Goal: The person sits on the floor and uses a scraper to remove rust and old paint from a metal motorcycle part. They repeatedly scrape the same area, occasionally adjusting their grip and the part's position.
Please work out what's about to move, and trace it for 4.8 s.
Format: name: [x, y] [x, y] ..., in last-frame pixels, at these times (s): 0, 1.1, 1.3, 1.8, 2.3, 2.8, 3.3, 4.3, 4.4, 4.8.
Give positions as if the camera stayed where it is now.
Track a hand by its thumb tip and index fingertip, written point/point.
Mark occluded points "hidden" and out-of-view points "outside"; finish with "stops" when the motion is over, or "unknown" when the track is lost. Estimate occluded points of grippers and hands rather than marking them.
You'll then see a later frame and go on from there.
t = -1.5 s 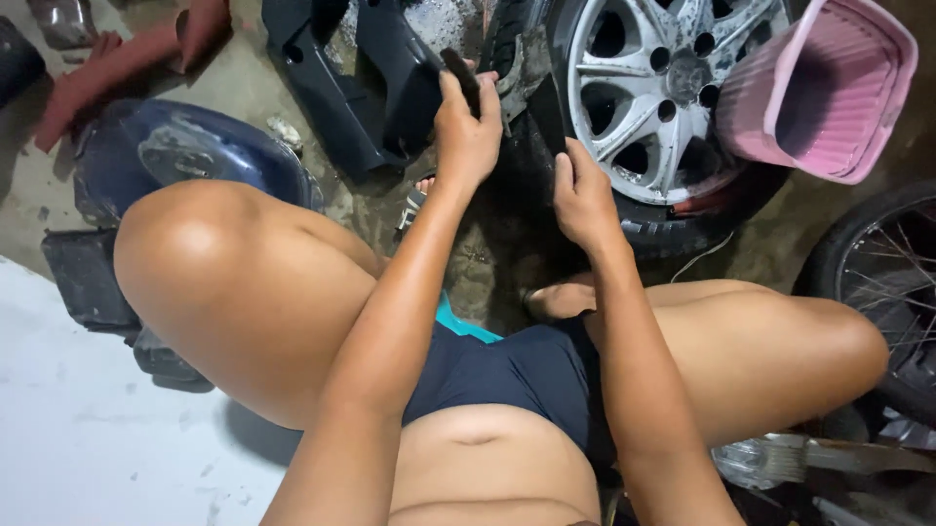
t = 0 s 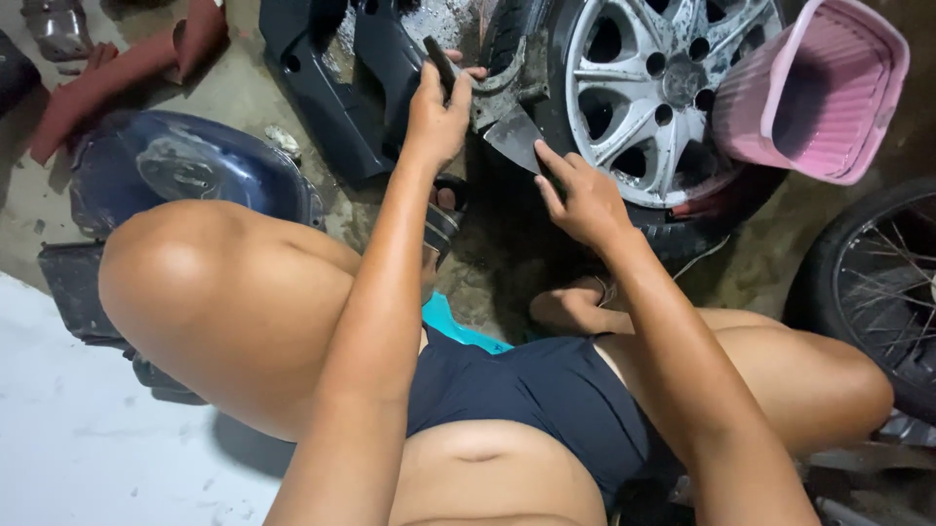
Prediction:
scraper with green handle: [526, 149] [527, 144] [524, 139] [524, 144] [523, 121] [517, 113] [508, 119] [512, 115] stops
left hand: [464, 75]/[463, 59] [461, 80]/[460, 68] [462, 81]/[462, 67] [465, 79]/[465, 70] [470, 81]/[464, 71] [479, 82]/[471, 74] [473, 84]/[466, 76] stops
right hand: [540, 182]/[537, 141] [541, 178]/[539, 143] [535, 172]/[536, 139] [535, 180]/[537, 139] [529, 139]/[527, 116] [523, 142]/[514, 116] [513, 150]/[519, 127] [515, 146]/[520, 123] [522, 135]/[525, 113] [515, 143]/[519, 119]

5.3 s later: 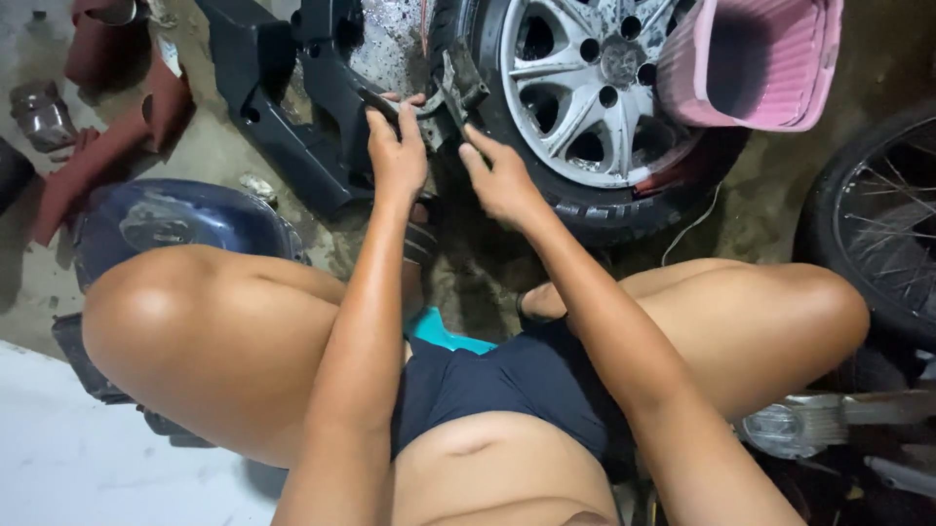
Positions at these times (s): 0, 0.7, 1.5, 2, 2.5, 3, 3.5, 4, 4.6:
curved metal motorcycle bracket: [433, 117] [422, 116] [426, 107] [430, 116] [430, 117] [432, 114] [437, 109] [458, 109] [446, 141]
scraper with green handle: [458, 117] [445, 133] [450, 129] [467, 133] [470, 131] [472, 131] [470, 129] [491, 136] [511, 138]
left hand: [402, 104]/[398, 100] [403, 107]/[397, 98] [404, 107]/[399, 98] [402, 106]/[399, 97] [404, 109]/[400, 100] [404, 107]/[399, 99] [406, 104]/[399, 100] [442, 96]/[426, 95] [434, 126]/[413, 91]
right hand: [463, 147]/[464, 126] [453, 164]/[458, 139] [460, 159]/[466, 133] [488, 151]/[484, 128] [494, 153]/[482, 124] [496, 151]/[485, 120] [488, 150]/[479, 118] [513, 153]/[507, 133] [531, 170]/[519, 142]

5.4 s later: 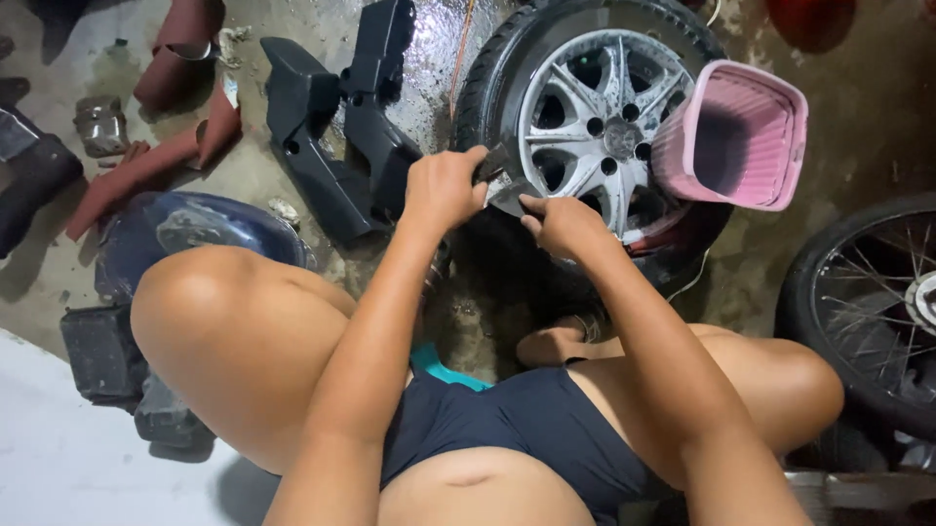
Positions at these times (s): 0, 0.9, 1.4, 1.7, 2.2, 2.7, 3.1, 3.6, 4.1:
curved metal motorcycle bracket: [491, 172] [487, 175] [490, 167] [490, 165] [488, 171] [491, 169] [478, 175] [504, 214] [500, 212]
scraper with green handle: [516, 200] [508, 214] [504, 201] [504, 200] [508, 202] [510, 206] [533, 210] [560, 242] [546, 233]
left hand: [484, 188]/[485, 155] [478, 176]/[476, 146] [481, 174]/[483, 144] [482, 173]/[483, 144] [477, 166]/[480, 135] [482, 166]/[485, 141] [463, 160]/[462, 144] [497, 182]/[503, 187] [515, 172]/[495, 178]
right hand: [527, 218]/[524, 199] [521, 233]/[522, 204] [514, 219]/[519, 193] [515, 219]/[518, 193] [515, 223]/[522, 197] [516, 223]/[524, 200] [549, 226]/[550, 203] [569, 261]/[559, 245] [558, 246]/[552, 238]

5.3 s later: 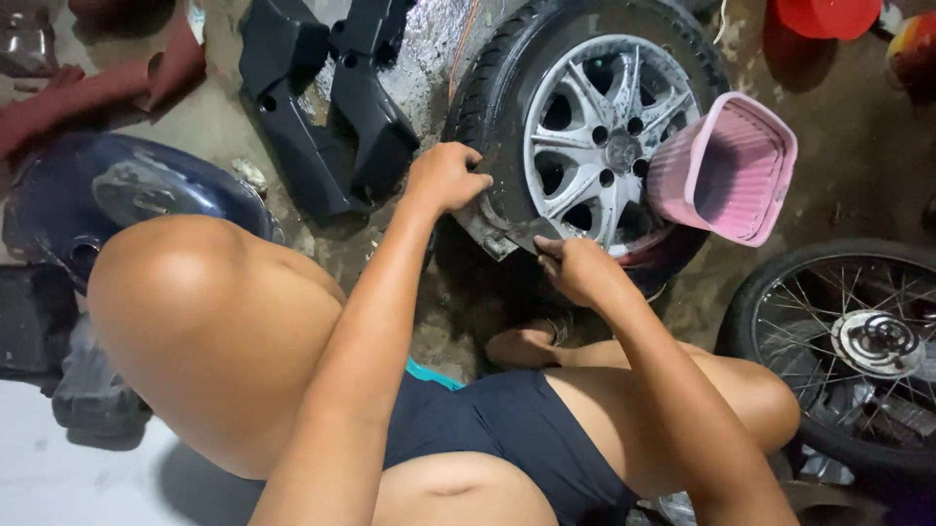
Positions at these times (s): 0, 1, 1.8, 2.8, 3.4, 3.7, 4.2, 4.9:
curved metal motorcycle bracket: [480, 222] [486, 230] [495, 233] [510, 242] [508, 239] [503, 238] [498, 234] [483, 203]
scraper with green handle: [532, 235] [539, 236] [539, 247] [541, 253] [536, 251] [535, 248] [537, 252] [542, 245]
left hand: [486, 177]/[479, 162] [489, 189]/[480, 172] [511, 189]/[502, 170] [525, 201]/[516, 196] [522, 200]/[510, 197] [517, 197]/[506, 189] [507, 193]/[500, 172] [471, 177]/[462, 148]
right hand: [545, 260]/[537, 244] [544, 258]/[540, 244] [546, 273]/[542, 262] [553, 274]/[557, 282] [543, 274]/[545, 280] [536, 260]/[542, 278] [542, 274]/[546, 270] [571, 249]/[558, 220]

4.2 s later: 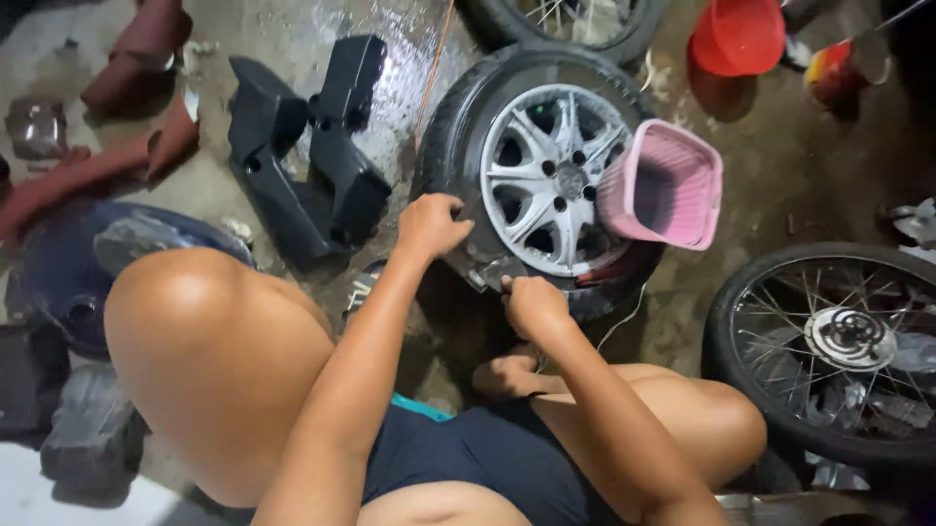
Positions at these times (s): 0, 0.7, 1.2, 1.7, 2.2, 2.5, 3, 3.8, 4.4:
curved metal motorcycle bracket: [464, 262] [447, 233] [441, 220] [442, 208] stops
scraper with green handle: [503, 276] [501, 263] [484, 229] [482, 220] [474, 214] [480, 214] stops
left hand: [468, 223]/[461, 207] [432, 210]/[423, 187] [454, 176]/[441, 173] [485, 154]/[453, 169] [472, 150]/[447, 164] stops
right hand: [510, 295]/[514, 293] [525, 264]/[513, 241] [505, 247]/[501, 243] [500, 229]/[501, 221] [487, 224]/[503, 219] [493, 222]/[508, 222] [502, 220]/[517, 221] [494, 224]/[510, 224] [496, 225]/[509, 225]

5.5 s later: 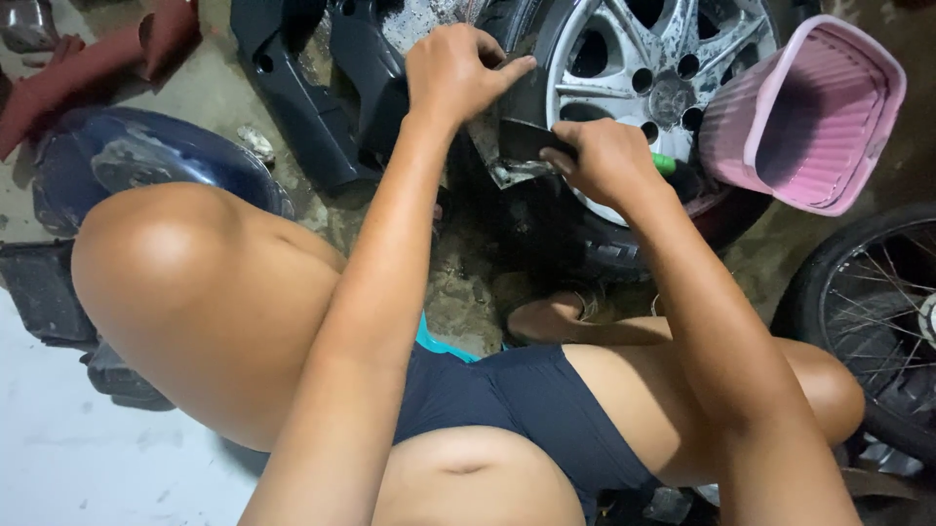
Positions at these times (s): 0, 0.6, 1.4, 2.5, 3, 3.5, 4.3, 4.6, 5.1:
curved metal motorcycle bracket: [487, 140] [496, 148] [519, 151] [507, 166] [520, 165] [516, 158] [497, 154] stops
scraper with green handle: [531, 142] [530, 161] [536, 164] [545, 225] [528, 224] [517, 218] [529, 215] [538, 205] [541, 209]
left hand: [534, 58]/[501, 70] [560, 68]/[522, 79] [586, 100]/[542, 95] [533, 111]/[510, 97] [551, 120]/[522, 106] [546, 110]/[513, 100] [527, 93]/[494, 96] [535, 96]/[512, 85] [529, 95]/[504, 84]
right hand: [547, 154]/[569, 154] [550, 172]/[568, 175] [541, 167]/[564, 170] [558, 259]/[555, 195] [541, 258]/[536, 189] [526, 248]/[526, 187] [534, 247]/[542, 177] [545, 228]/[552, 166] [542, 231]/[554, 174]

